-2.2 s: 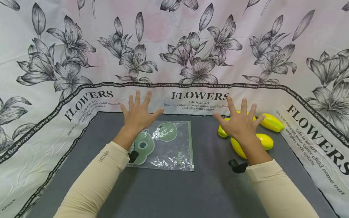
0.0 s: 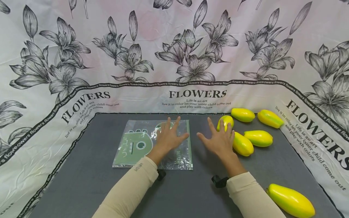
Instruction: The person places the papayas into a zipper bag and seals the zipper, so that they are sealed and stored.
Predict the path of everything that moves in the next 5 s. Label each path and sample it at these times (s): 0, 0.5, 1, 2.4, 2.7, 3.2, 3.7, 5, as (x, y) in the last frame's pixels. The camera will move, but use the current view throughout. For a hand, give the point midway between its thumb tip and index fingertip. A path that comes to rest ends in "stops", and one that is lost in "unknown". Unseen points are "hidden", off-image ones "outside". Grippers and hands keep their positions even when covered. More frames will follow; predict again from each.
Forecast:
left hand: (186, 124) (194, 131) (199, 136) (192, 140) (190, 140) (188, 139) (185, 139) (171, 127)

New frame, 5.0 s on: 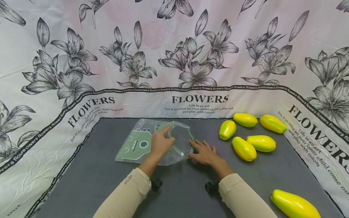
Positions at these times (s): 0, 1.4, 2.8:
right hand: (191, 146) (189, 137) (223, 139)

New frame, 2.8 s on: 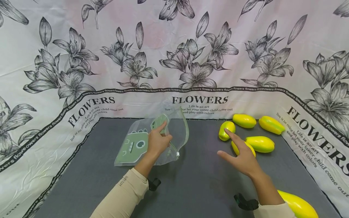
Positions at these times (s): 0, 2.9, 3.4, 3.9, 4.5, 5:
yellow-green papaya: (298, 205) hidden (282, 172) (261, 153) (233, 137) (213, 129)

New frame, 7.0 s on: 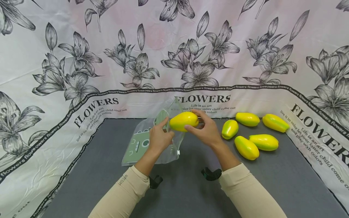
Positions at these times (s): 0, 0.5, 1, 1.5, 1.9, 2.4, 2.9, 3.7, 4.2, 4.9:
yellow-green papaya: (184, 122) (179, 131) (176, 130) (174, 130) (172, 131) (170, 132) (168, 134) (165, 136) stops
yellow-green papaya: (246, 148) (246, 148) (246, 148) (246, 148) (246, 148) (246, 148) (246, 148) (245, 146) (245, 144) (232, 130)
left hand: (172, 124) (170, 122) (170, 120) (169, 119) (168, 119) (167, 118) (166, 118) stops
right hand: (191, 118) (189, 117) (194, 118) (204, 119) (223, 124) (249, 134) (257, 144) (253, 149) (255, 145) (247, 131)

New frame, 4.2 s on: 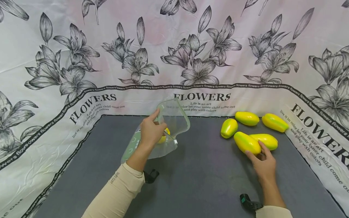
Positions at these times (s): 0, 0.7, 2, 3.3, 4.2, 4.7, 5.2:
yellow-green papaya: (164, 135) (163, 136) (163, 137) (158, 142) (155, 141) stops
yellow-green papaya: (247, 144) (235, 129) (192, 120) (173, 130) (169, 130) (167, 131) (167, 131)
left hand: (164, 116) (163, 116) (163, 117) (163, 115) (160, 111) stops
right hand: (255, 144) (248, 131) (203, 117) (194, 120) (219, 119) (238, 122) (274, 129)

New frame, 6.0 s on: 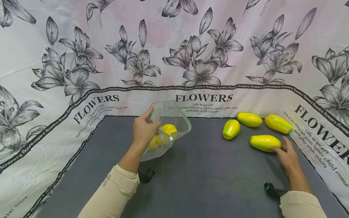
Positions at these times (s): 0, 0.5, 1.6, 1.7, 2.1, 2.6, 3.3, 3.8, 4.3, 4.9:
yellow-green papaya: (266, 143) (266, 143) (270, 144) (271, 143) (267, 139) (258, 133) (238, 124) (213, 120) (195, 118) (185, 116)

